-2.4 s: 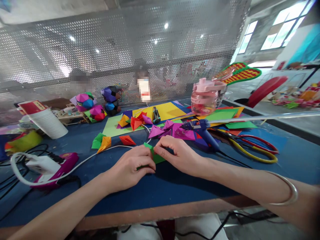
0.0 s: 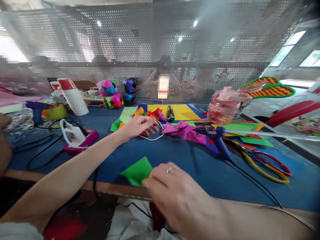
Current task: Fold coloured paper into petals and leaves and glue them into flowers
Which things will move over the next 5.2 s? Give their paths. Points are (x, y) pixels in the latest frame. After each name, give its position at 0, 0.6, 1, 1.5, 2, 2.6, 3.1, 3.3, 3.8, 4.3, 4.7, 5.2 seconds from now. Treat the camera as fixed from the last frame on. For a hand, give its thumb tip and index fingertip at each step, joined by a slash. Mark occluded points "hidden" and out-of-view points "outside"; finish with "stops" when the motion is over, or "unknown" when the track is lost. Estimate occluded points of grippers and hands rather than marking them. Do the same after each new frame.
green square of origami paper: (138, 172) (155, 140) (160, 140) (157, 144) (164, 156) (168, 151) (166, 157) (167, 156) (168, 151) (168, 154) stops
left hand: (159, 119)/(158, 127) (162, 133)/(171, 130) (161, 127)/(165, 131) (160, 135)/(165, 132) (164, 184)/(168, 155) (159, 152)/(160, 154) (158, 148)/(158, 153) (160, 150)/(163, 144) (164, 150)/(164, 156) (164, 150)/(159, 158) (166, 149)/(157, 158) (165, 146)/(157, 157)
right hand: (150, 198)/(149, 202) (170, 139)/(161, 142) (174, 143)/(166, 142) (170, 153)/(166, 152) (178, 159)/(173, 162) (175, 152)/(176, 155) (172, 154)/(172, 150) (173, 156)/(175, 154) (173, 150)/(174, 143) (175, 149)/(175, 152) stops

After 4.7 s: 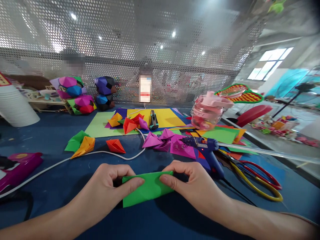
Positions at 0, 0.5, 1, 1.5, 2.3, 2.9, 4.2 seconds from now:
green square of origami paper: (149, 187) (148, 188) (149, 189) (149, 199) (151, 196) (147, 196) (149, 197)
left hand: (145, 179)/(133, 195) (144, 176)/(133, 194) (142, 176)/(130, 195) (140, 182)/(130, 199) (136, 213)/(143, 228) (129, 239)/(156, 227) (124, 225)/(137, 219)
right hand: (160, 177)/(160, 183) (160, 175)/(161, 184) (160, 175)/(166, 189) (159, 180)/(165, 190) (161, 180)/(163, 184) (157, 189)/(155, 176) (175, 193)/(157, 171)

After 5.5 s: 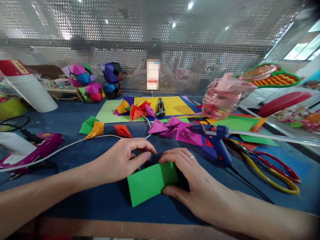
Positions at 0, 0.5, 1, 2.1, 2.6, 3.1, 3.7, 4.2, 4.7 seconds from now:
green square of origami paper: (152, 182) (151, 186) (150, 176) (153, 169) (156, 173) (157, 177) (159, 183) (159, 187) (157, 185)
left hand: (152, 155)/(157, 157) (144, 164)/(157, 146) (140, 157)/(149, 159) (142, 190)/(149, 193) (145, 169)/(145, 164) (148, 174)/(149, 175) (148, 175)/(150, 179) (147, 172)/(146, 183) (147, 170)/(141, 177)
right hand: (167, 186)/(161, 166) (181, 171)/(175, 184) (180, 178)/(160, 172) (171, 182)/(168, 183) (165, 170)/(164, 158) (163, 182)/(164, 170) (161, 176)/(175, 186) (161, 176)/(173, 186) (161, 173)/(171, 173)

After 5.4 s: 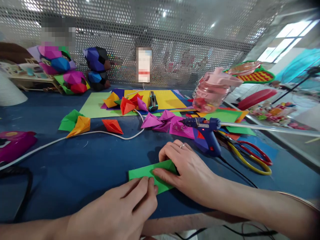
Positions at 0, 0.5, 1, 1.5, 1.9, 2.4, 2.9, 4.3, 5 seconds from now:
green square of origami paper: (153, 178) (153, 177) (155, 178) (155, 180) (155, 180) (155, 182) (155, 186) (136, 157) (138, 153)
left hand: (153, 218)/(159, 196) (153, 239)/(159, 196) (134, 210)/(156, 199) outside/(158, 201) outside/(154, 205) outside/(140, 204) outside/(136, 217) (140, 144)/(154, 131) (141, 149)/(146, 141)
right hand: (157, 168)/(164, 165) (162, 183)/(153, 158) (176, 180)/(162, 152) (183, 192)/(158, 187) (172, 222)/(167, 213) (197, 207)/(173, 194) (198, 194)/(177, 190) (163, 151)/(139, 138) (163, 148)/(146, 130)

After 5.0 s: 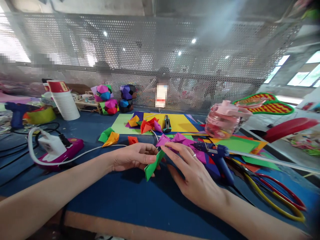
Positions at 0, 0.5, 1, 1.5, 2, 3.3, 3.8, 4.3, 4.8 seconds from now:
green square of origami paper: (154, 165) (155, 163) (156, 166) (155, 169) (155, 167) (154, 174) (153, 173) (155, 166) (163, 159)
left hand: (157, 161)/(160, 157) (158, 157)/(163, 152) (159, 167)/(167, 145) (157, 171)/(168, 148) (157, 167)/(168, 146) (158, 161)/(164, 148) (160, 161)/(165, 149) (159, 153)/(157, 145) (164, 162)/(161, 139)
right hand: (174, 165)/(161, 147) (171, 167)/(163, 147) (170, 164)/(168, 141) (173, 163)/(167, 146) (173, 163)/(166, 144) (168, 165)/(166, 169) (165, 172)/(163, 175) (165, 175)/(162, 179) (170, 169)/(171, 174)

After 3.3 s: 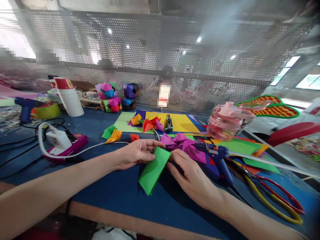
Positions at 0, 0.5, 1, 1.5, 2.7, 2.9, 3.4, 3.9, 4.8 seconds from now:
green square of origami paper: (154, 171) (154, 170) (156, 163) (163, 157) (156, 152) (159, 151) (155, 157) (154, 174) (150, 170)
left hand: (159, 159)/(165, 147) (160, 159)/(166, 147) (160, 151)/(158, 144) (165, 160)/(162, 138) (159, 159)/(162, 148) (156, 164)/(163, 148) (160, 157)/(161, 153) (146, 196)/(155, 192) (145, 199)/(152, 198)
right hand: (169, 163)/(166, 166) (165, 169)/(163, 172) (165, 173)/(162, 176) (170, 167)/(171, 171) (172, 165)/(163, 166) (170, 166)/(163, 167) (172, 168)/(162, 171) (167, 192)/(161, 196) (155, 175)/(164, 179)

